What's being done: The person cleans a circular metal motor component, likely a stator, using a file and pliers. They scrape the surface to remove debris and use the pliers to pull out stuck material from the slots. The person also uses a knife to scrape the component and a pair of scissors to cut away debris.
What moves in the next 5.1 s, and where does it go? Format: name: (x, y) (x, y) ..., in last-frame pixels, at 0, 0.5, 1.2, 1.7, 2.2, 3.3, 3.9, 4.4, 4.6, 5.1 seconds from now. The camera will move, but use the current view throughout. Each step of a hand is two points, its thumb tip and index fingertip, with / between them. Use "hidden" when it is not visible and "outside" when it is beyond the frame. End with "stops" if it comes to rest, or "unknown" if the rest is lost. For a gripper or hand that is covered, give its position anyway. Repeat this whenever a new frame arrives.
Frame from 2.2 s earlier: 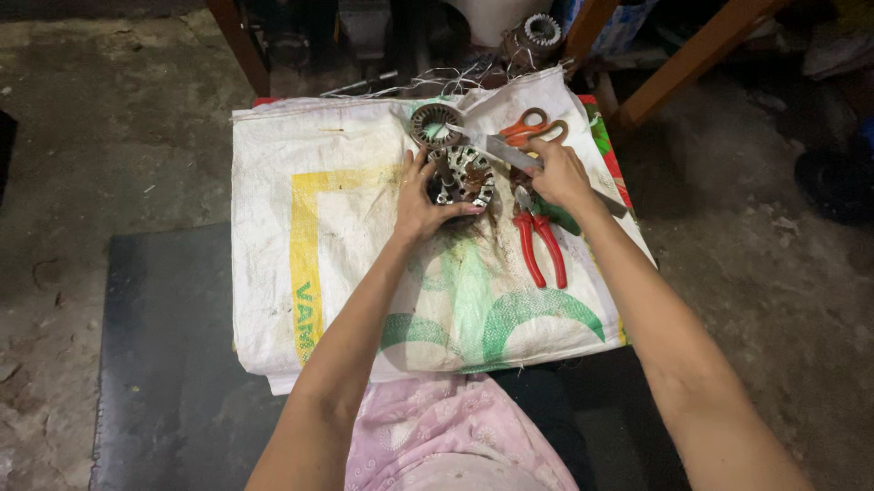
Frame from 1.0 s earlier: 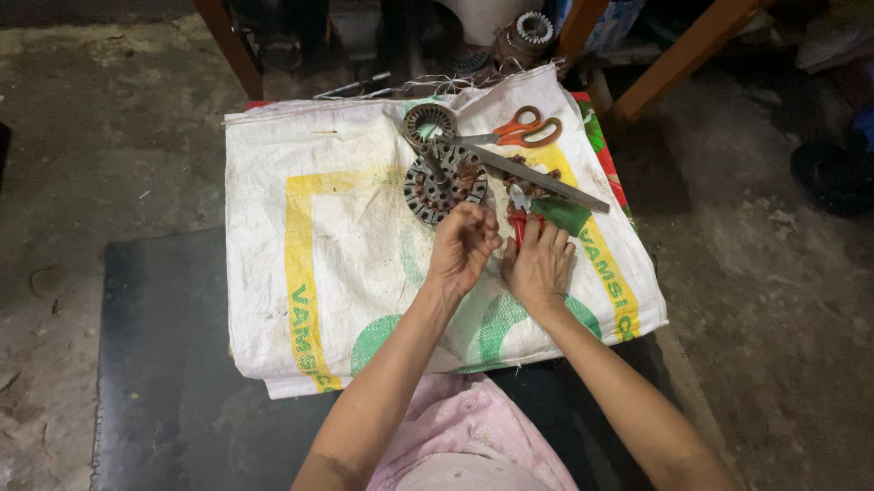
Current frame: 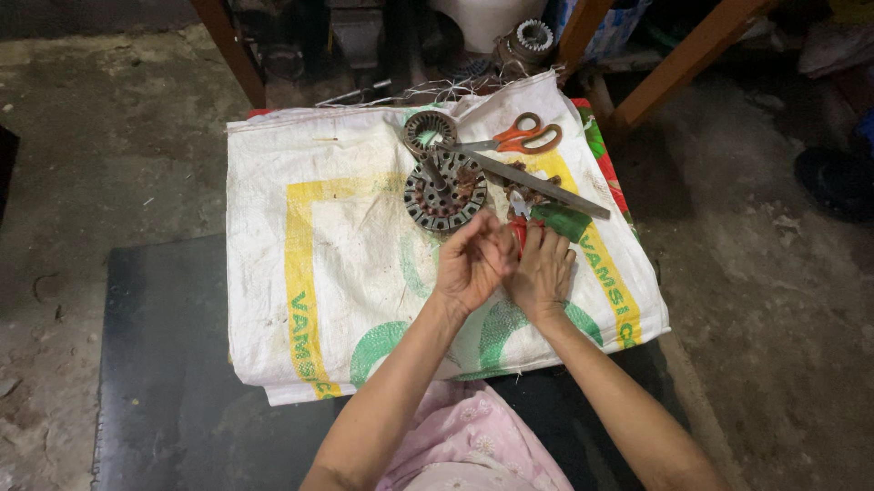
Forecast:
red-handled pliers: (522, 224) (522, 224) (517, 229) (507, 229) (510, 239) (501, 236) (495, 238) (489, 238) stops
left hand: (476, 215)/(493, 226) (453, 227)/(515, 304) (414, 196)/(410, 194) (470, 235)/(443, 169) (470, 241)/(453, 171) (466, 194)/(422, 166) (465, 183)/(433, 150) (464, 186)/(430, 149) stops
right hand: (512, 259)/(531, 225) (510, 250)/(531, 230) (500, 252)/(535, 233) (516, 263)/(512, 254) (526, 257)/(511, 256) (513, 262)/(515, 258) stops

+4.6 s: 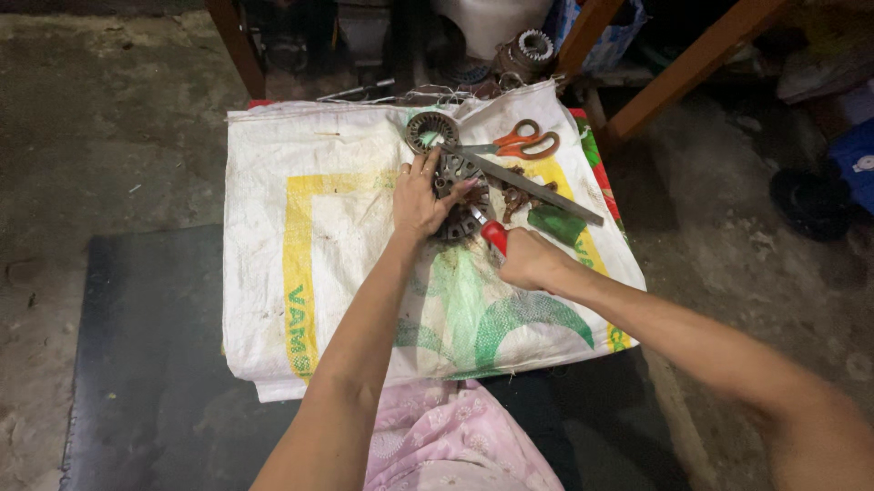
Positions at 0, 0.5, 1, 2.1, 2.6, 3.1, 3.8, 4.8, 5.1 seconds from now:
red-handled pliers: (497, 237) (498, 237) (510, 230) (526, 206) (523, 206) (519, 200) (523, 203) (517, 215) (514, 211)
left hand: (474, 185)/(436, 145) (477, 187)/(436, 145) (467, 191)/(441, 148) (461, 194)/(437, 169) (467, 199)/(439, 174) (474, 231)/(432, 160) stops
right hand: (515, 268)/(518, 261) (511, 267)/(520, 265) (523, 255)/(527, 239) (543, 224)/(546, 203) (538, 224)/(541, 202) (532, 217)/(534, 198) (540, 214)/(545, 203) (540, 243)/(529, 222) (544, 230)/(538, 207)

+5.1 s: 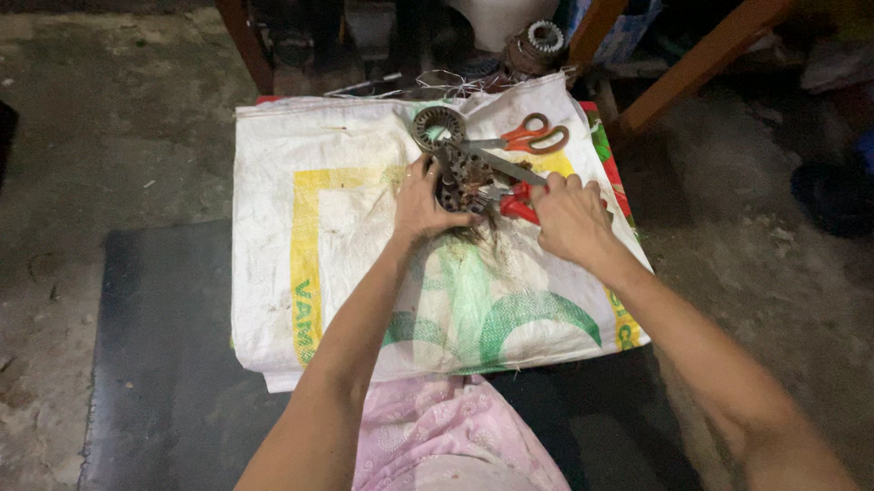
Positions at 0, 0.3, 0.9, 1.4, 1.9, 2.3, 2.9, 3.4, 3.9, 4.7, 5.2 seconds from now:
red-handled pliers: (520, 203) (541, 229) (526, 235) (524, 234) (519, 240) (513, 240) (509, 240) (514, 235) (526, 232) (537, 191) (525, 195)
left hand: (476, 222)/(438, 155) (471, 227)/(448, 150) (472, 234)/(458, 151) (476, 235)/(459, 149) (478, 244)/(457, 147) (470, 237)/(458, 146) (472, 235)/(454, 144) (471, 234)/(452, 146) (477, 228)/(439, 154) (476, 223)/(441, 153) (476, 233)/(462, 158)
right hand: (551, 223)/(545, 199) (554, 263)/(544, 254) (541, 243)/(528, 252) (535, 239)/(523, 249) (516, 258)/(511, 259) (526, 269)/(527, 266) (522, 266)/(528, 254) (524, 259)/(526, 241) (545, 257)/(536, 252) (557, 210)/(558, 202) (557, 219)/(545, 199)

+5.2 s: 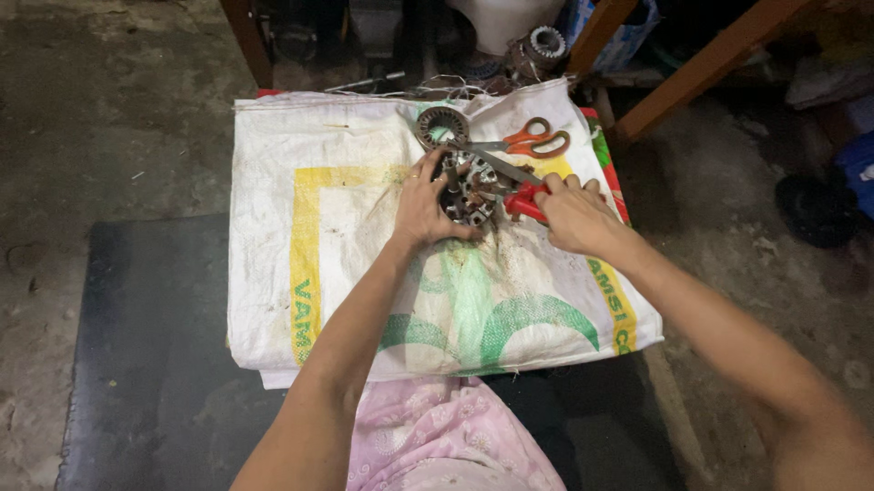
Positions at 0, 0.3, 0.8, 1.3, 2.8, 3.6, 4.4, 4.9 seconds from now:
red-handled pliers: (529, 202) (532, 193) (527, 212) (530, 198) (542, 206) (522, 219) (529, 224) (532, 220)
right hand: (559, 226)/(547, 206) (555, 209)/(551, 198) (558, 228)/(550, 218) (564, 208)/(563, 212) (566, 227)/(569, 216) (549, 241)/(554, 240) (547, 248)/(548, 247) (551, 251)/(541, 243)

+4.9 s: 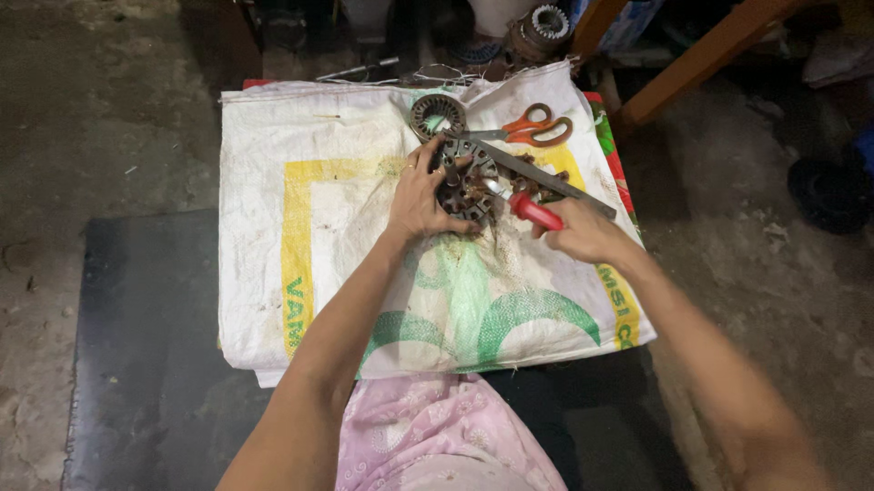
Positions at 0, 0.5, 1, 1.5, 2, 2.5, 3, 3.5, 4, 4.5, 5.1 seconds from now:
red-handled pliers: (533, 211) (526, 212) (512, 212) (528, 221) (534, 228) (532, 226) (532, 225) (529, 229) (521, 239) (512, 235) (506, 235)
left hand: (475, 232)/(469, 158) (476, 235)/(471, 157) (471, 235)/(471, 160) (474, 232)/(467, 156) (475, 235)/(469, 155) (473, 236)/(472, 158) (477, 242)/(472, 159) (476, 193)/(443, 126) (483, 181)/(451, 133) (485, 179)/(453, 133) (483, 188)/(452, 134)
right hand: (553, 243)/(542, 235) (560, 233)/(563, 229) (535, 230)/(542, 226) (532, 250)/(526, 244) (546, 248)/(533, 243) (544, 232)/(534, 240) (534, 226)/(525, 239) (524, 234)/(520, 242) (512, 259)/(518, 254) (516, 258)/(520, 261) (515, 263)/(522, 265)

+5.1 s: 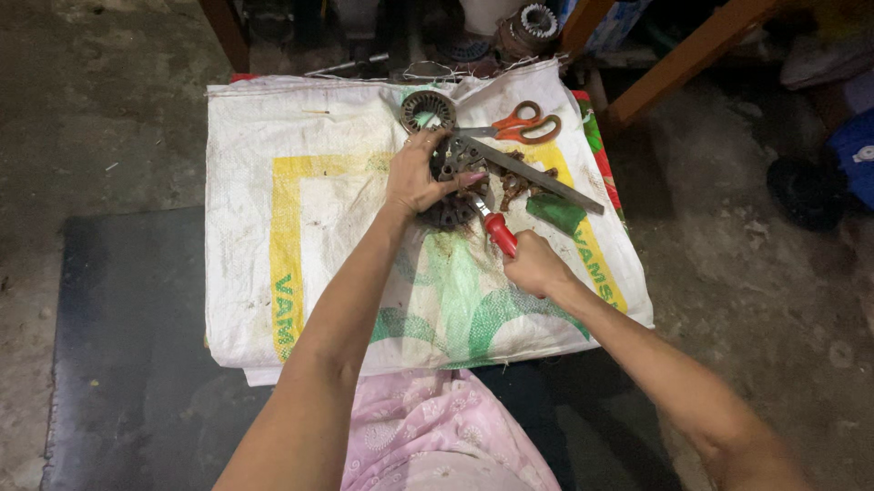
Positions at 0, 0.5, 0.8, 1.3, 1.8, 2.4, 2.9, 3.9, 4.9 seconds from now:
red-handled pliers: (501, 233) (510, 225) (538, 225) (520, 200) (522, 207) (522, 204) (521, 209) (524, 201) (531, 200)
left hand: (479, 186)/(447, 133) (474, 177)/(445, 133) (464, 170)/(430, 124) (444, 185)/(438, 175) (448, 192)/(443, 187) (465, 190)/(486, 163) (435, 153)/(431, 150) (412, 153)/(420, 160) (456, 208)/(427, 166)
right hand: (511, 261)/(517, 263) (524, 252)/(526, 230) (543, 246)/(533, 228) (521, 227)/(521, 219) (526, 230)/(525, 222) (526, 227)/(526, 223) (527, 229)/(529, 227) (529, 225)/(527, 221) (530, 226)/(536, 222)

